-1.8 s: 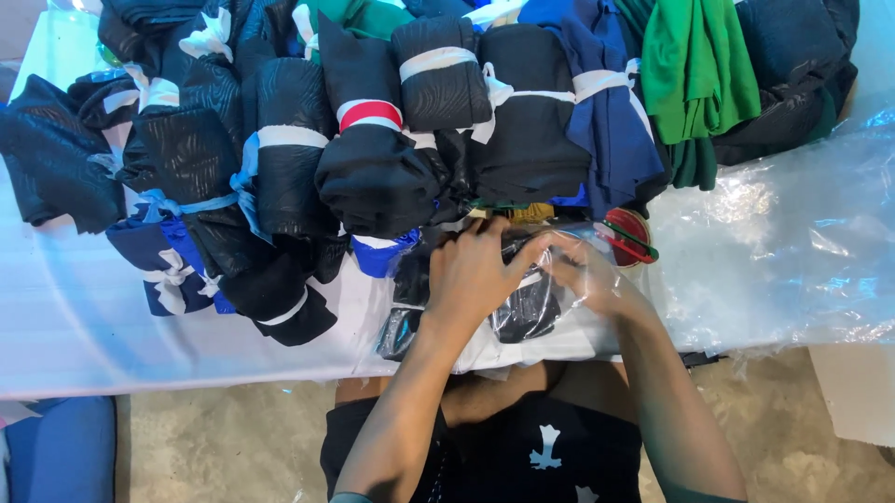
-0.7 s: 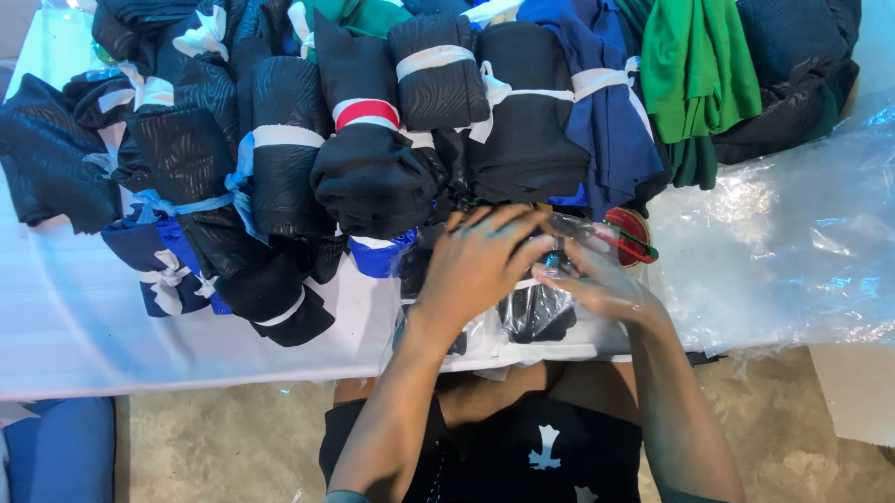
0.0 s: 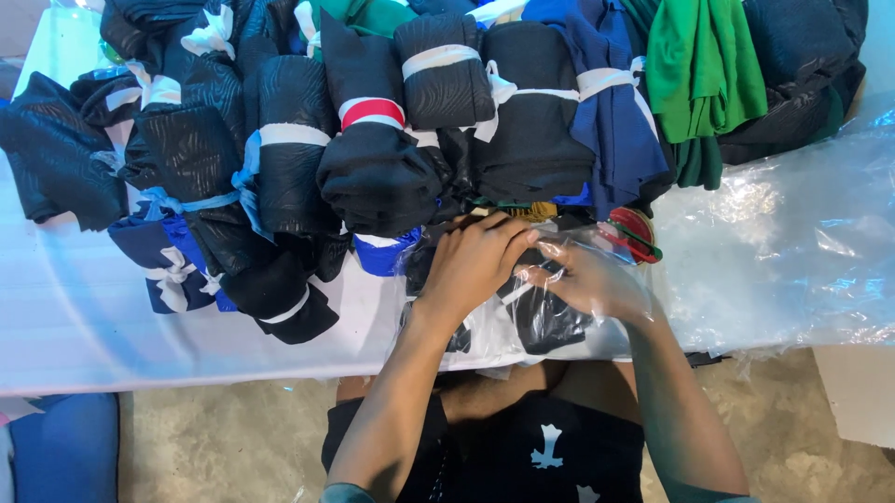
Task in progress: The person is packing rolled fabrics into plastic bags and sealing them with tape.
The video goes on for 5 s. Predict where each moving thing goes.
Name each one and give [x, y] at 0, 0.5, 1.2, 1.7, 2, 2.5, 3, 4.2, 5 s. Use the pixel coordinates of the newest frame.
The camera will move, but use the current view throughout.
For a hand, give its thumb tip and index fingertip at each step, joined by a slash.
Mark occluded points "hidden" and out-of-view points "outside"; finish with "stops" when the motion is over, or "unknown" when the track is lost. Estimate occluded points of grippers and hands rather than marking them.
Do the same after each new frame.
clear plastic bag: [520, 291] [522, 296] [534, 314] [530, 319] [527, 311] [524, 309] [526, 311] [518, 288] [506, 279]
black fabric roll with white tie: [543, 296] [535, 290] [524, 281] [523, 282] [509, 301] [499, 306] [501, 309] [510, 295] [503, 294]
black fabric roll with white tie: [427, 296] [427, 296] [427, 296] [427, 296] [427, 296] [427, 296] [427, 296] [409, 311] [428, 326]
left hand: [532, 236]/[527, 228] [554, 268]/[537, 222] [568, 304]/[544, 230] [562, 283]/[541, 221] [572, 287]/[545, 231] [544, 247]/[537, 230] [547, 269]/[526, 238] [509, 221]/[501, 227] [501, 242]/[489, 237]
right hand: [522, 273]/[535, 257] [527, 293]/[537, 242] [547, 295]/[531, 253] [556, 295]/[532, 254] [554, 296]/[538, 253] [520, 304]/[518, 280] [541, 298]/[518, 302] [550, 237]/[531, 227] [534, 245]/[515, 232]

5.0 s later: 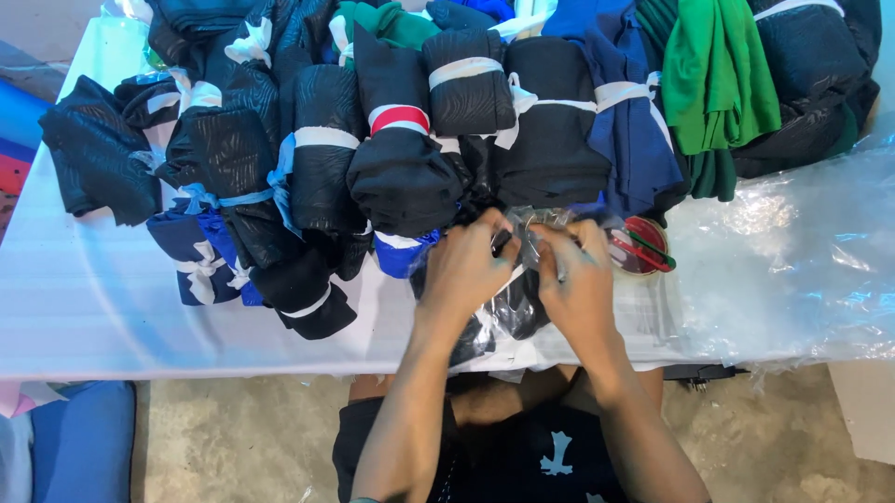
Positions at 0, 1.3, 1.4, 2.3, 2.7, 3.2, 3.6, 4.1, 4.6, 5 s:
clear plastic bag: [520, 279] [536, 252] [537, 239] [538, 236] [533, 223] stops
black fabric roll with white tie: [517, 293] [524, 263] [525, 261] [523, 260] [522, 261] [527, 266] [525, 270] [527, 274] [526, 271] [524, 266]
black fabric roll with white tie: [450, 314] [512, 322] [515, 322] [529, 315] [522, 318] [519, 323] [519, 326] [519, 330] [518, 327] [522, 322]
left hand: [516, 244]/[504, 238] [490, 213]/[478, 214] [489, 216]/[477, 219] [494, 232]/[474, 223] [507, 238]/[479, 225] [524, 253]/[488, 225] [522, 253]/[484, 228] [527, 257]/[478, 229] [500, 242]/[479, 237] [496, 239]/[478, 239]
right hand: [548, 247]/[531, 233] [575, 239]/[591, 223] [559, 238]/[578, 214] [570, 217]/[579, 217] [576, 224]/[577, 218] [591, 210]/[596, 216] [605, 208]/[587, 225] [624, 188]/[604, 206] [604, 200]/[594, 202] [576, 221]/[571, 218]

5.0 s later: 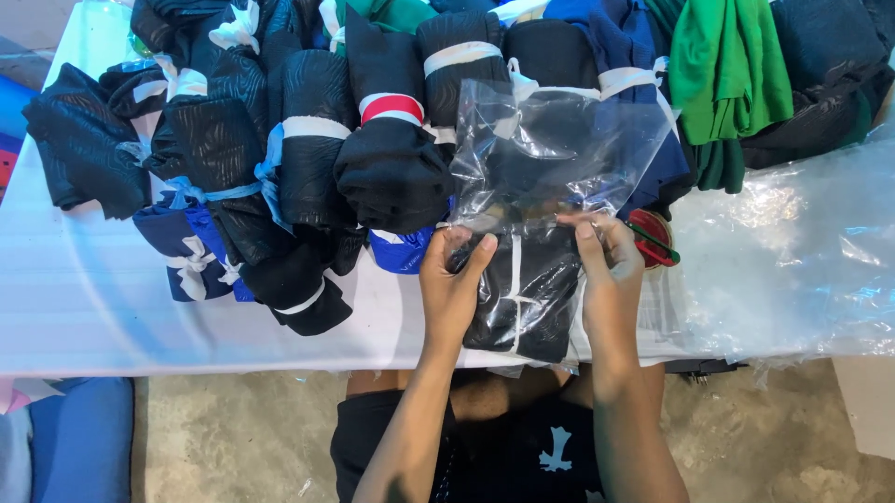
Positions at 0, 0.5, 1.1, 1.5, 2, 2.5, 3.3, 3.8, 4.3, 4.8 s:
clear plastic bag: [531, 226] [527, 228] [532, 229] [534, 236] [535, 281] [534, 293] [535, 284] [521, 275] stops
black fabric roll with white tie: [523, 265] [519, 263] [526, 267] [525, 267] [524, 267] [523, 268] [529, 259] [520, 254] [513, 253] [510, 251]
black fabric roll with white tie: [519, 327] [518, 325] [528, 327] [527, 324] [529, 323] [529, 323] [532, 318] [523, 309] [514, 308] [511, 307]
left hand: [494, 238]/[475, 237] [473, 232]/[469, 236] [469, 230]/[467, 232] [497, 239]/[484, 223] [465, 244]/[465, 238] [447, 241]/[447, 245] [506, 280]/[463, 234] [492, 263]/[462, 225] [481, 251]/[460, 245] [486, 245]/[461, 242]
right hand: [576, 219]/[571, 216] [583, 225]/[569, 225] [591, 219]/[576, 218] [573, 228]/[568, 221] [602, 246]/[598, 238] [611, 248]/[599, 255] [613, 241]/[600, 251] [565, 254]/[602, 195] [557, 259]/[581, 216] [594, 242]/[599, 253]

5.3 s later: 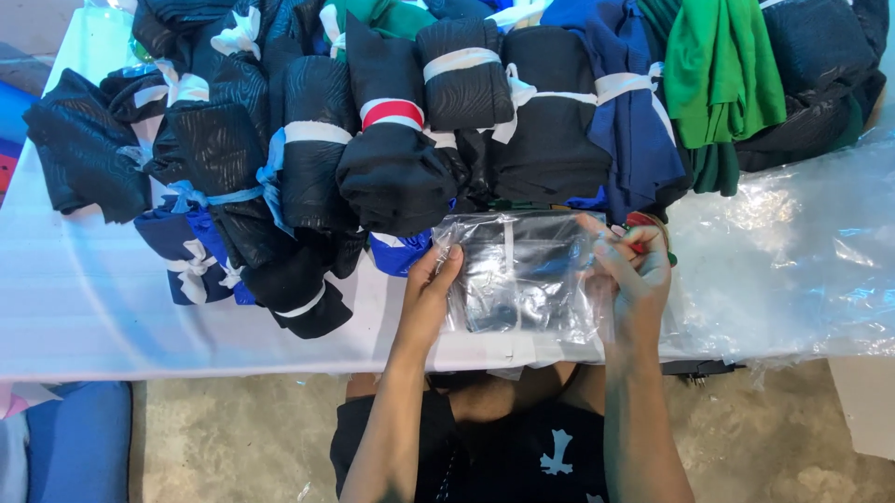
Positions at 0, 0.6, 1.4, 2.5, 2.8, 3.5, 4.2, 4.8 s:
clear plastic bag: [517, 274] [516, 272] [512, 273] [512, 270] [515, 271] [531, 266] [488, 273] [488, 295]
black fabric roll with white tie: [513, 251] [515, 250] [512, 253] [511, 249] [510, 251] [525, 245] [491, 257] [490, 273]
black fabric roll with white tie: [515, 306] [515, 306] [513, 308] [510, 302] [509, 302] [525, 297] [502, 310] [497, 323]
left hand: [464, 249]/[465, 240] [496, 262]/[468, 234] [496, 275]/[470, 240] [502, 304]/[473, 240] [499, 308]/[470, 239] [506, 296]/[448, 242] [518, 327]/[492, 281] [477, 327]/[453, 282]
right hand: [601, 245]/[625, 245] [582, 246]/[604, 213] [542, 288]/[573, 235] [548, 309]/[570, 243] [536, 323]/[561, 245] [550, 301]/[567, 256] [533, 356]/[517, 261] [540, 304]/[540, 248]

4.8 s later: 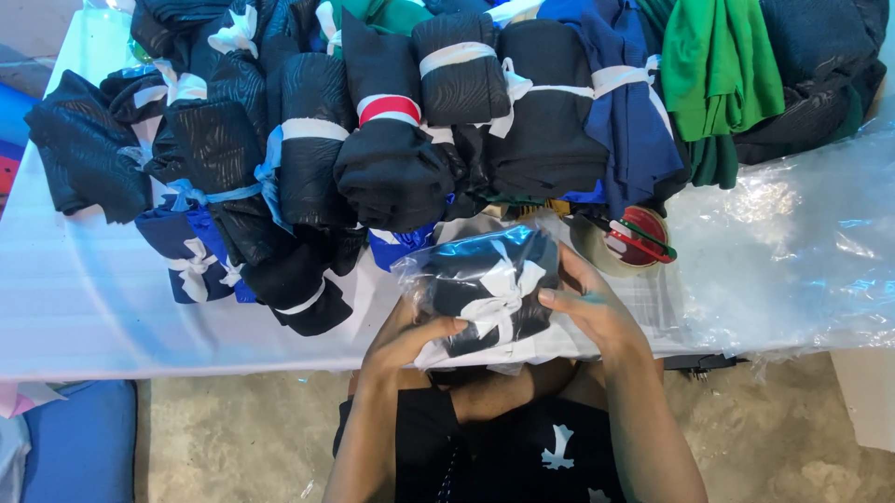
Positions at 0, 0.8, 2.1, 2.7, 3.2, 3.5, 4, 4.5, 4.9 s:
clear plastic bag: [485, 291] [503, 283] [517, 320] stops
black fabric roll with white tie: [487, 268] [504, 255] [493, 253] [493, 253] [493, 253] [493, 253] hidden hidden hidden
black fabric roll with white tie: [495, 319] [508, 313] [521, 318] stops
clear tape roll with red core: [633, 239] [633, 239] [640, 233] [625, 231] [650, 241] [613, 256] [513, 238] [501, 245] [502, 253]
green-handled thread snips: [649, 240] [649, 240] hidden hidden hidden [614, 239] [577, 253] [542, 266] [568, 278]
left hand: [474, 322]/[450, 279] [493, 264]/[445, 251] [600, 276]/[631, 233] [584, 274]/[606, 239] [600, 287]/[616, 271] [591, 293]/[594, 212] [527, 266]/[470, 197] [512, 277]/[470, 202] [514, 286]/[477, 207]
right hand: [537, 299]/[536, 242] [552, 244]/[551, 256] [617, 265]/[644, 210] [609, 271]/[626, 213] [628, 278]/[627, 234] [596, 298]/[607, 228] [526, 273]/[527, 213] [519, 284]/[523, 265] [534, 267]/[521, 268]

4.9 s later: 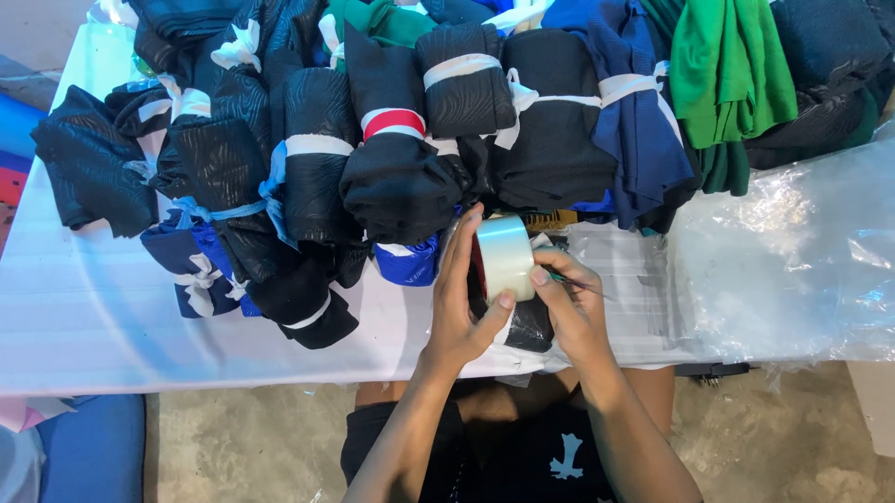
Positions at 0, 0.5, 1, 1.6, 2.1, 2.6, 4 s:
clear tape roll with red core: [503, 258] [513, 252] [501, 246] [505, 245] [502, 245] [505, 247] [506, 239]
left hand: [515, 292]/[478, 212] [528, 267]/[498, 198] [523, 259]/[494, 197] [533, 272]/[497, 198] [534, 265]/[494, 196] [531, 272]/[498, 201] [533, 258]/[503, 195]

